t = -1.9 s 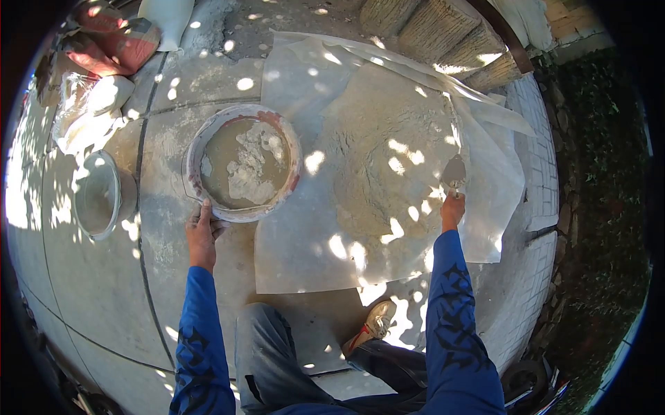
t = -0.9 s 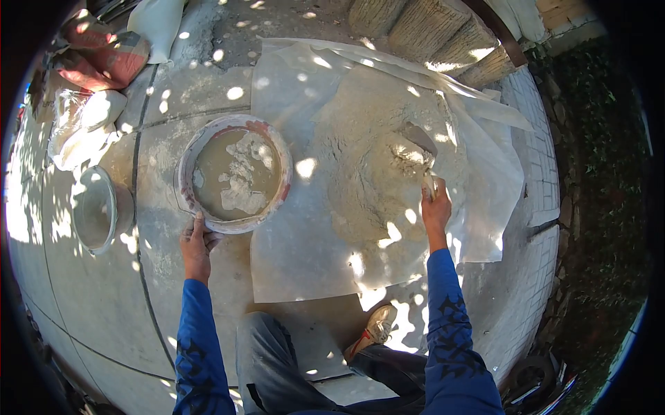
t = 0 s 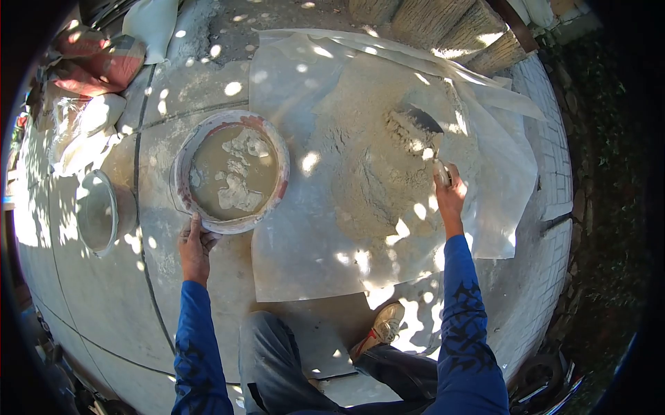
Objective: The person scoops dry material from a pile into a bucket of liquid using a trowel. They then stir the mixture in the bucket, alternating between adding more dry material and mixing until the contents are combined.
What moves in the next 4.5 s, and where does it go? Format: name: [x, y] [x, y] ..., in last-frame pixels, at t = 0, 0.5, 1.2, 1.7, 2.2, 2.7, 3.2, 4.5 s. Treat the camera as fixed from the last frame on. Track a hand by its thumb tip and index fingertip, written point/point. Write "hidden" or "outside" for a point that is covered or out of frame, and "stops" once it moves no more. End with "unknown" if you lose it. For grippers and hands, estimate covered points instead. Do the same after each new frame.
metal trowel with wooden handle: [428, 136] [423, 175] [433, 199] [400, 160] [437, 190] [398, 181] [404, 192] [202, 180]
cement-stained red mixing bucket: [231, 171] [231, 171] [229, 171] [229, 172] [229, 173] [229, 172] [225, 174] [216, 178]
right hand: [439, 171]/[449, 164] [423, 176]/[426, 180] [428, 218]/[434, 220] [407, 187]/[414, 184] [430, 214]/[439, 211] [411, 207]/[409, 208] [423, 220]/[420, 220] [215, 188]/[239, 184]

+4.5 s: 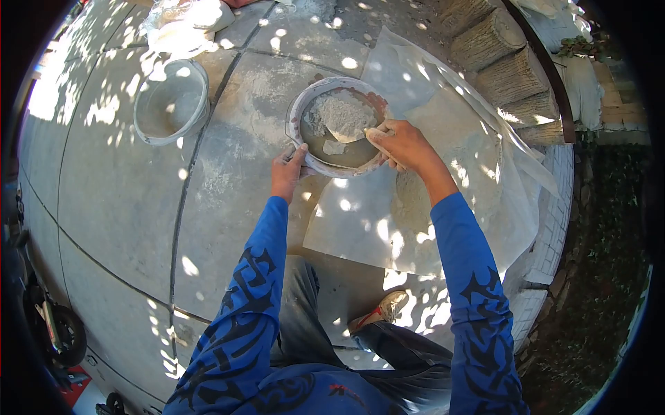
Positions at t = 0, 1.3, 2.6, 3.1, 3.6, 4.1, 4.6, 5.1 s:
metal trowel with wooden handle: [353, 122] [461, 227] [457, 189] [387, 129] [374, 143] [360, 143] [346, 144] [352, 119]
right hand: [370, 133]/[378, 141] [455, 238]/[452, 243] [462, 215]/[459, 213] [409, 158]/[406, 153] [402, 165]/[400, 158] [384, 166]/[385, 157] [370, 163]/[373, 153] [360, 164]/[370, 147]

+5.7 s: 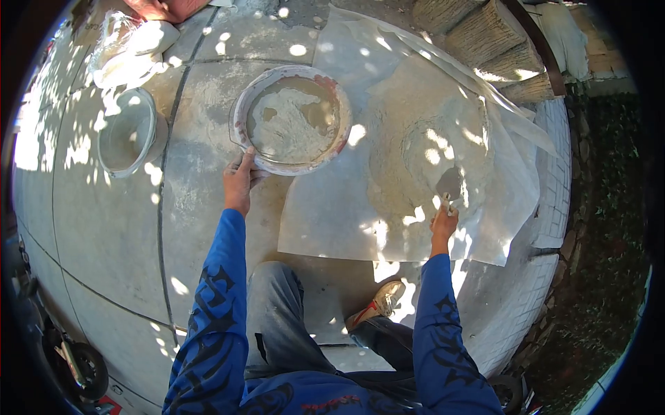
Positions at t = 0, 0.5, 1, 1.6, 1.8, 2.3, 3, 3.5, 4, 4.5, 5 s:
metal trowel with wooden handle: [449, 191] [427, 161] [440, 171] [319, 129] [311, 127] [310, 125] [297, 112] [312, 130] [456, 176] [430, 160] [436, 184]
right hand: [443, 200]/[443, 205] [430, 181]/[427, 180] [449, 195]/[447, 194] [347, 152]/[348, 152] [333, 144]/[335, 147] [334, 144]/[335, 146] [329, 117]/[325, 128] [347, 157]/[339, 155] [451, 191]/[455, 191] [431, 166]/[430, 168] [439, 200]/[437, 200]

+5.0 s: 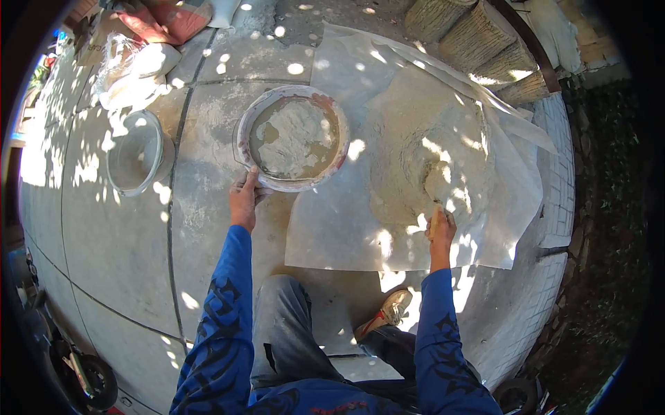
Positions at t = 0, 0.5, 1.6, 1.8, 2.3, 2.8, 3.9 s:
metal trowel with wooden handle: [436, 192] [440, 197] [314, 140] [294, 140] [282, 149] [285, 150] [299, 134]
right hand: [440, 208]/[438, 209] [446, 218]/[444, 217] [335, 155]/[340, 156] [312, 152]/[321, 155] [303, 162]/[312, 162] [308, 159]/[314, 163] [316, 141]/[326, 145]

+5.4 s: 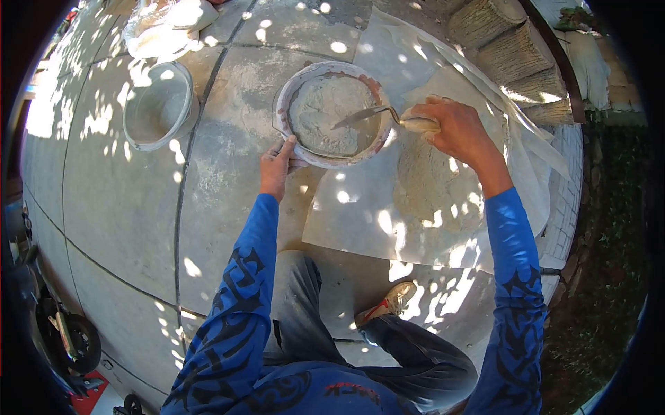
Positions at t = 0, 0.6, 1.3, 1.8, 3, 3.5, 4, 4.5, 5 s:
metal trowel with wooden handle: [374, 112] [370, 102] [342, 118] [384, 89] [471, 178] [462, 171] [462, 194] [458, 199] [467, 196]
cement-stained red mixing bucket: [332, 114] [332, 114] [333, 114] [332, 114] [330, 114] [332, 115] [329, 121] [327, 135] [328, 135]
left hand: [292, 138]/[296, 143] [294, 138]/[298, 147] [292, 137]/[297, 144] [292, 139]/[295, 146] [290, 138]/[294, 150] [293, 136]/[291, 134] [301, 157]/[301, 163] [324, 184]/[323, 184] [256, 237]/[242, 228]
right hand: [430, 136]/[412, 114] [420, 117]/[400, 107] [392, 125]/[374, 117] [431, 111]/[413, 98] [468, 179]/[467, 183] [462, 188]/[462, 188] [459, 214]/[458, 213] [457, 222]/[457, 221] [469, 224]/[468, 220]

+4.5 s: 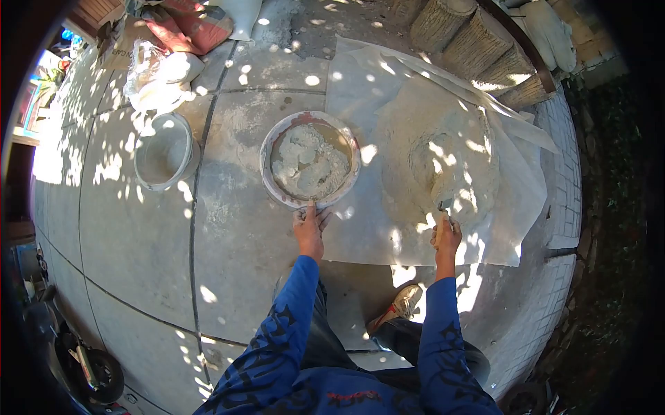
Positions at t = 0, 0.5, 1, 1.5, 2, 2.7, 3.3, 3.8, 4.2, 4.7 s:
metal trowel with wooden handle: [442, 196] [446, 190] [343, 166] [329, 162] [329, 147] [453, 179] [433, 171] [443, 189] [378, 158] [313, 158]
left hand: [311, 202]/[311, 203] [262, 259]/[249, 252] [275, 284]/[249, 260] unknown
right hand: [445, 218]/[445, 217] [453, 216]/[453, 213] [372, 187]/[371, 183] [355, 169]/[355, 168] [350, 169]/[355, 157] [450, 189]/[453, 191] [432, 183]/[433, 184] [446, 206]/[446, 205] [402, 179]/[401, 176] [329, 172]/[336, 172]

